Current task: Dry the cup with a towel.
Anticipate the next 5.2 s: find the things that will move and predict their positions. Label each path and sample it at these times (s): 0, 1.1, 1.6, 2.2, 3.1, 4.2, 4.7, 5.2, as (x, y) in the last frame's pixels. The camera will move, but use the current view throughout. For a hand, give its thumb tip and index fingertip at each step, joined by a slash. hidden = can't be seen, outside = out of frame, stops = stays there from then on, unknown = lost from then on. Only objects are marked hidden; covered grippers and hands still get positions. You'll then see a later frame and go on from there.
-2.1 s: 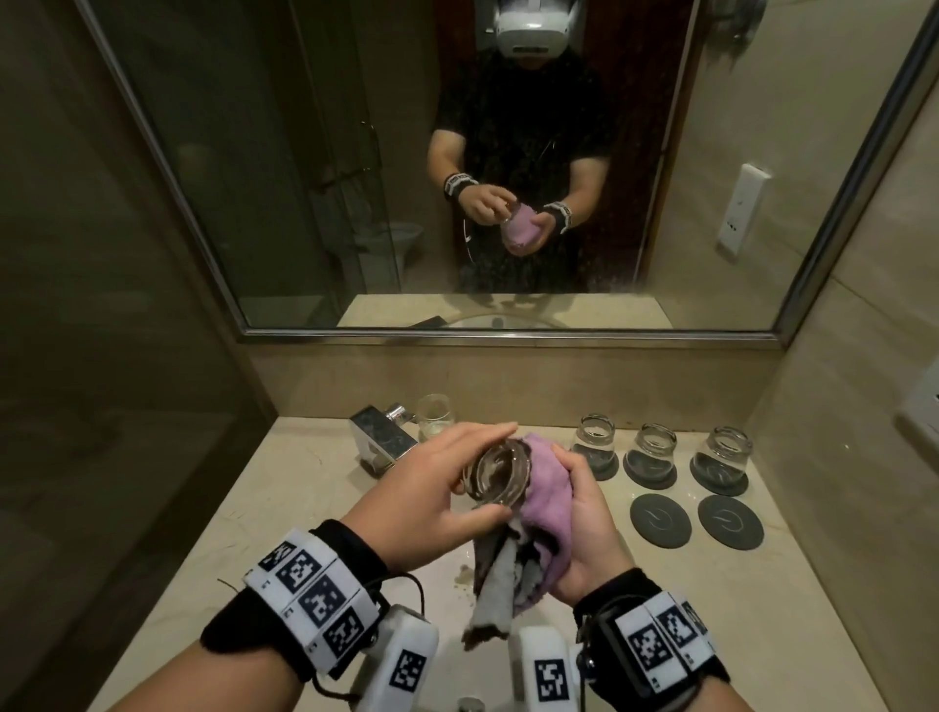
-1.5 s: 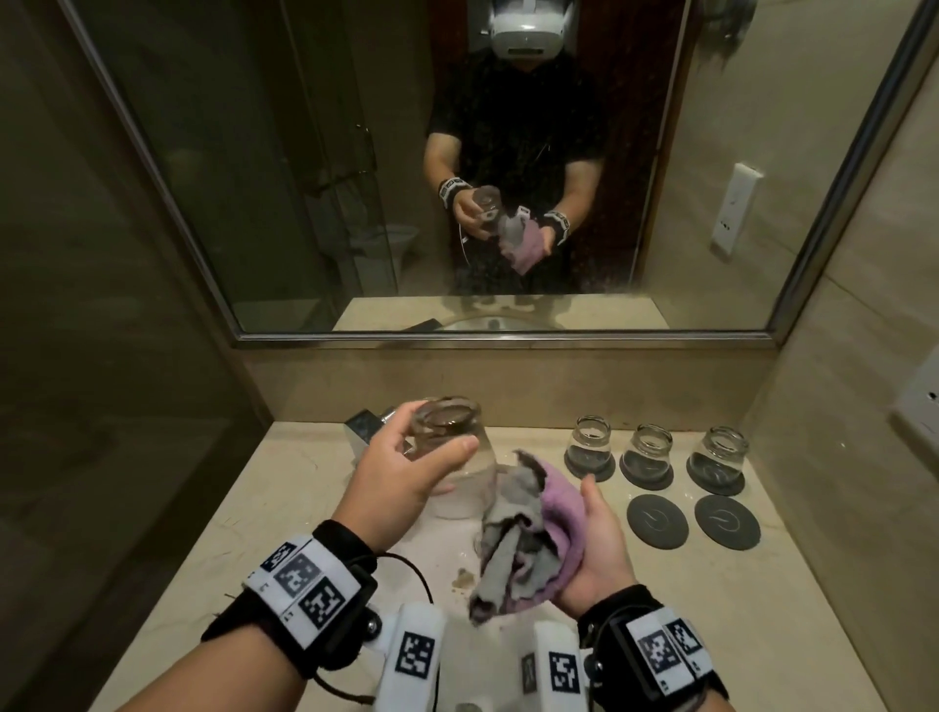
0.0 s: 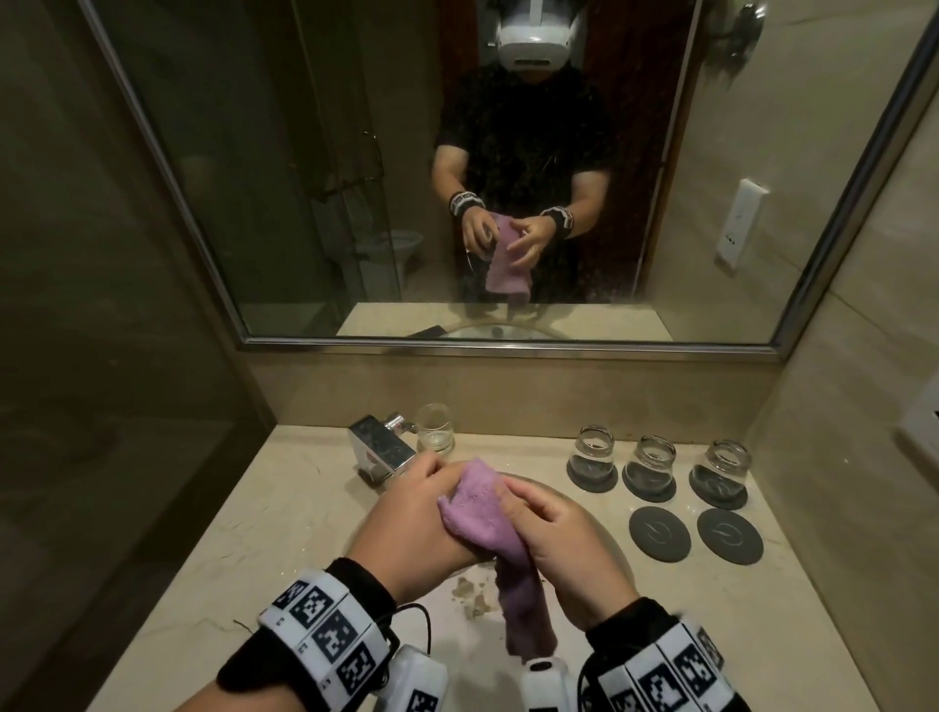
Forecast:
clear glass tumbler: hidden (465, 490) (466, 474) (491, 495) (507, 495) (506, 493) (500, 491) (498, 485)
purple and grey towel: (499, 536) (499, 523) (513, 521) (527, 529) (546, 529) (545, 531) (537, 536) (537, 526)
left hand: (504, 548)/(495, 498) (480, 476)/(474, 458) (488, 498)/(477, 435) (510, 482)/(501, 444) (531, 529)/(538, 453) (526, 525)/(529, 450) (527, 511)/(514, 444) (523, 509)/(515, 448)
right hand: (493, 484)/(482, 478) (526, 461)/(499, 449) (521, 451)/(498, 458) (548, 446)/(532, 450) (546, 459)/(522, 469) (548, 456)/(525, 467) (552, 451)/(533, 461) (552, 449)/(534, 458)

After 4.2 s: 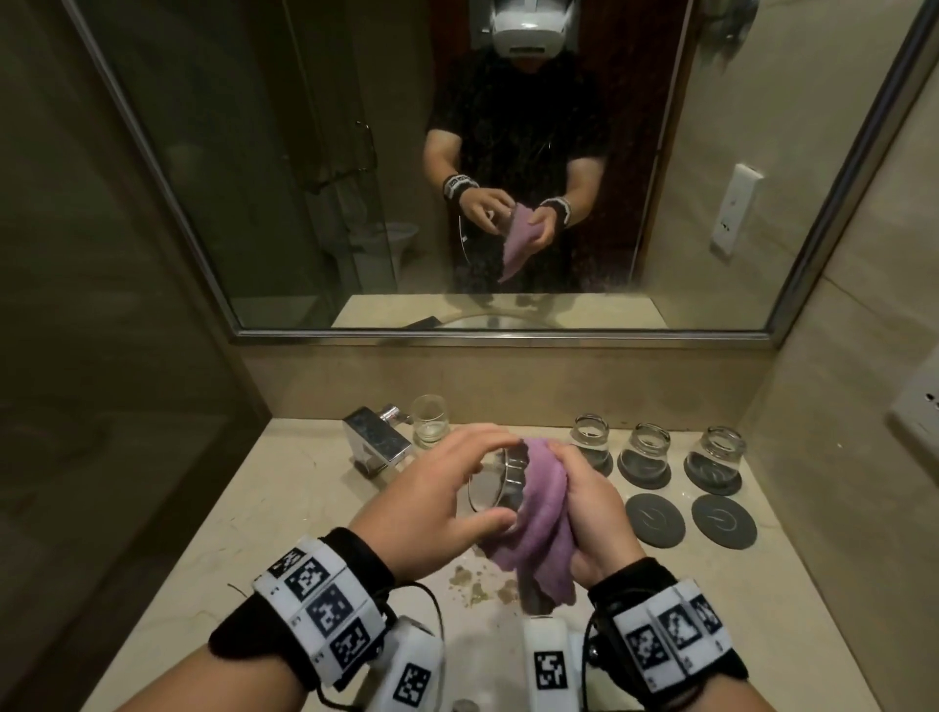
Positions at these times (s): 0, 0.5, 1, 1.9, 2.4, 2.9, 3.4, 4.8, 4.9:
clear glass tumbler: (499, 482) (493, 479) (491, 474) (491, 470) (499, 480) (495, 469) (498, 494) (520, 461) (541, 479)
purple and grey towel: (538, 518) (530, 523) (531, 513) (523, 521) (537, 512) (529, 515) (537, 524) (496, 484) (516, 496)
left hand: (519, 513)/(521, 438) (518, 498)/(506, 432) (515, 497)/(507, 436) (518, 495)/(506, 434) (517, 514)/(516, 439) (512, 486)/(503, 421) (518, 533)/(530, 449) (477, 450)/(506, 462) (504, 465)/(525, 474)
right hand: (540, 444)/(519, 456) (545, 439)/(527, 449) (545, 437)/(528, 447) (543, 440)/(526, 452) (552, 433)/(535, 443) (556, 435)/(535, 440) (542, 443)/(509, 446) (539, 491)/(552, 447) (575, 473)/(583, 446)

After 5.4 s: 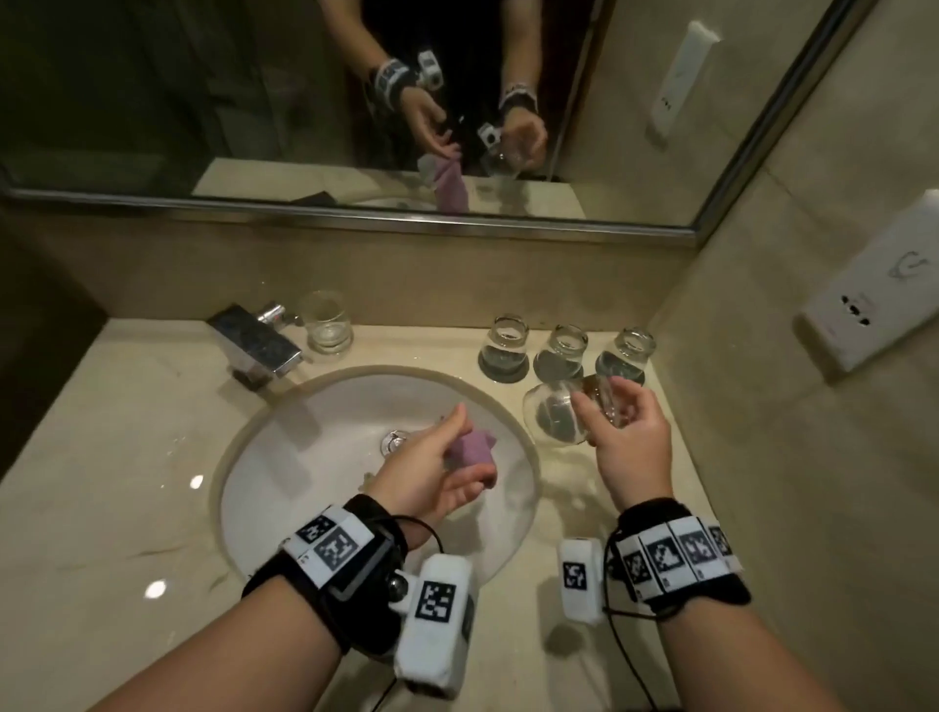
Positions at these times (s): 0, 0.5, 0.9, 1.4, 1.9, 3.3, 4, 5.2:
clear glass tumbler: (326, 321) (326, 321) (326, 321) (326, 321) (326, 321) (359, 373) (348, 389) (402, 465)
purple and grey towel: (471, 449) (440, 456) (428, 458) (377, 444) (194, 462) (288, 427) (360, 465) (430, 536)
left hand: (465, 403)/(485, 430) (418, 409)/(439, 427) (402, 409)/(421, 424) (348, 402)/(371, 413) (157, 425)/(193, 430) (254, 363)/(296, 386) (302, 358)/(362, 373) (384, 446)/(405, 425)
right hand: (573, 394)/(605, 378) (555, 389)/(590, 370) (554, 393)/(587, 375) (476, 360)/(501, 337) (317, 361)/(330, 332) (401, 403)/(385, 406) (364, 472)/(371, 432) (407, 447)/(395, 444)

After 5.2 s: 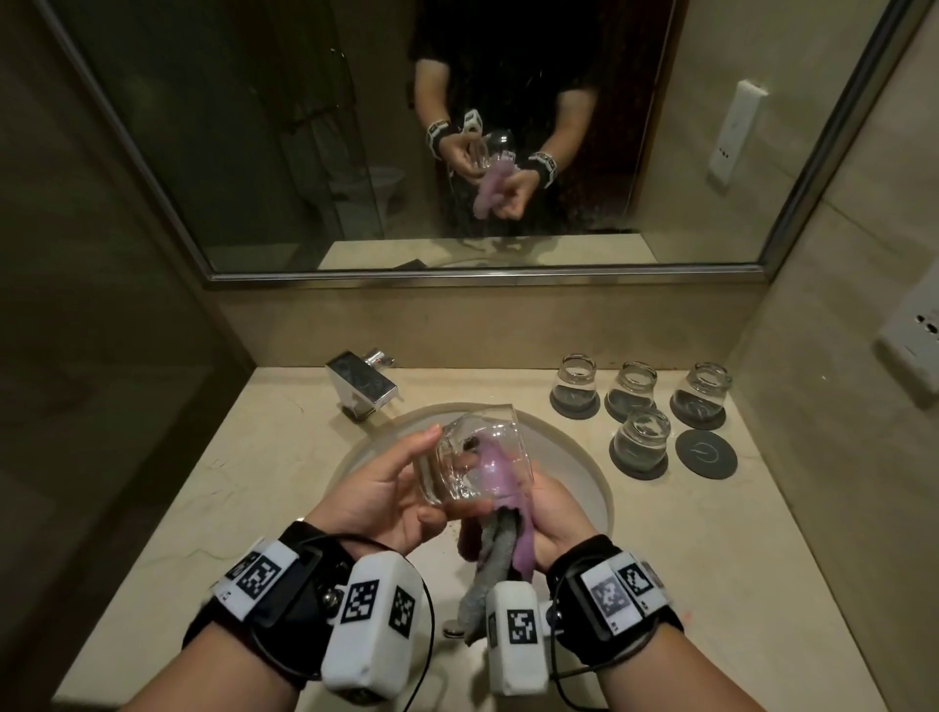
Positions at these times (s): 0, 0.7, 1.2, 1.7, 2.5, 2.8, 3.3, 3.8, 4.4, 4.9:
clear glass tumbler: (472, 458) (432, 406) (418, 385) (416, 407) (455, 451) (459, 443) (461, 448) (462, 449) (471, 446) (470, 435)
purple and grey towel: (499, 536) (483, 485) (473, 511) (535, 458) (497, 479) (504, 476) (517, 482) (511, 475) (521, 473) (520, 462)
left hand: (457, 437)/(477, 434) (409, 389)/(445, 400) (396, 368)/(426, 379) (390, 384)/(416, 395) (438, 425)/(440, 434) (429, 423)/(438, 422) (458, 471)/(454, 416) (450, 427)/(445, 417) (458, 429)/(451, 405) (472, 450)/(459, 409)
right hand: (479, 455)/(470, 456) (506, 458)/(495, 439) (480, 497)/(459, 480) (532, 441)/(516, 431) (473, 479)/(469, 473) (477, 466)/(476, 457) (488, 476)/(483, 471) (487, 472)/(488, 465) (495, 471)/(493, 452) (500, 449)/(499, 447)

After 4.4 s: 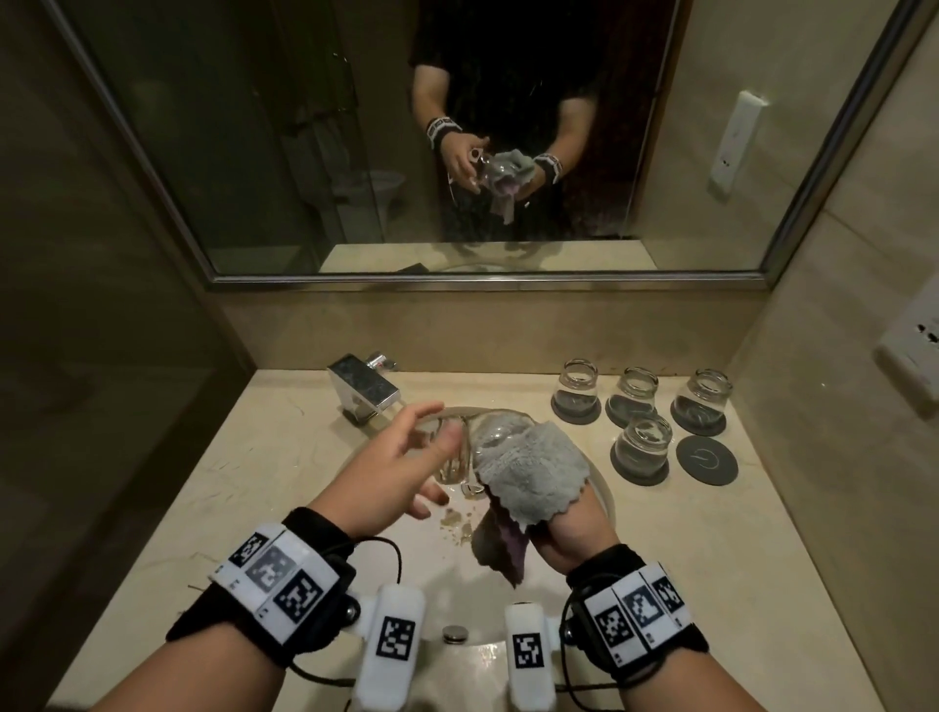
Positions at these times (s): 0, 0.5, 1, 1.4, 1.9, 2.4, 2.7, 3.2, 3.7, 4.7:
left hand: (465, 433)/(457, 409) (478, 455)/(464, 414) (478, 440)/(450, 394) (465, 424)/(455, 402) (481, 462)/(473, 402) (476, 439)/(465, 401) (469, 428)/(460, 399) (482, 462)/(477, 407) (474, 432)/(463, 400) (492, 481)/(498, 418)
right hand: (501, 476)/(499, 457) (505, 454)/(504, 452) (494, 466)/(500, 458) (500, 463)/(491, 470) (510, 460)/(504, 444) (513, 464)/(498, 461) (516, 467)/(498, 463) (516, 460)/(513, 456) (505, 465)/(502, 472) (529, 446)/(499, 427)

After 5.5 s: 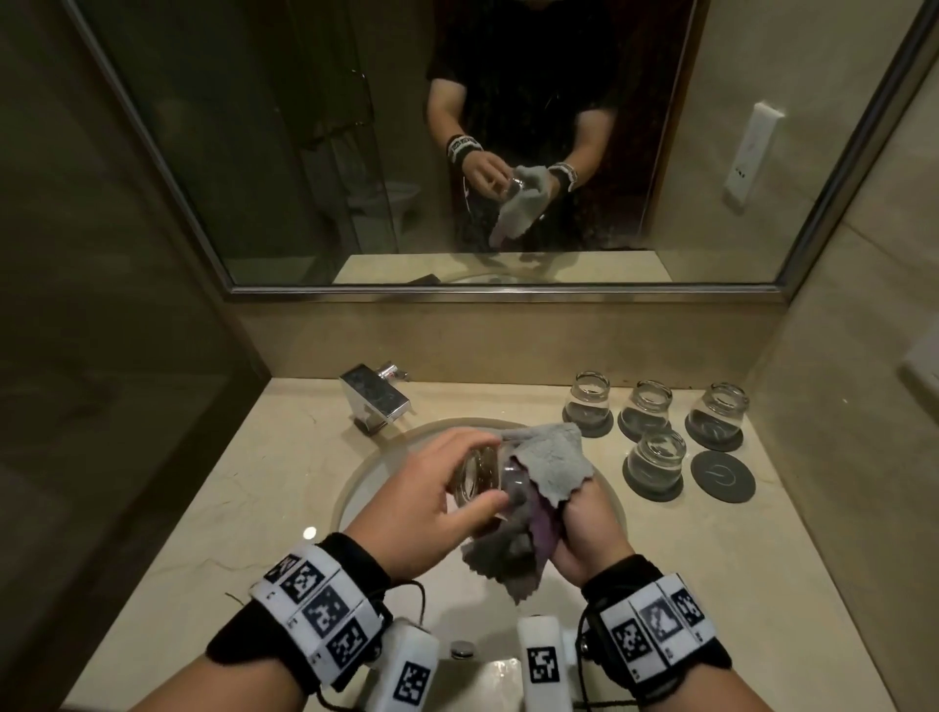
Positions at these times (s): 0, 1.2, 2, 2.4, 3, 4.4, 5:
clear glass tumbler: (490, 474) (485, 467) (487, 466) (484, 457) (475, 463) stops
purple and grey towel: (533, 496) (539, 483) (530, 496) (525, 496) (525, 489) (515, 486) (525, 478)
left hand: (505, 488)/(509, 437) (500, 466)/(493, 423) (499, 481)/(504, 427) (496, 474)/(492, 416) (496, 472)/(497, 431) (483, 465)/(478, 432) (474, 442)/(470, 428)
right hand: (525, 445)/(506, 440) (522, 452)/(513, 441) (527, 449)/(505, 443) (513, 441)/(498, 438) (508, 441)/(494, 434) (502, 443)/(484, 443) (503, 451)/(498, 435)

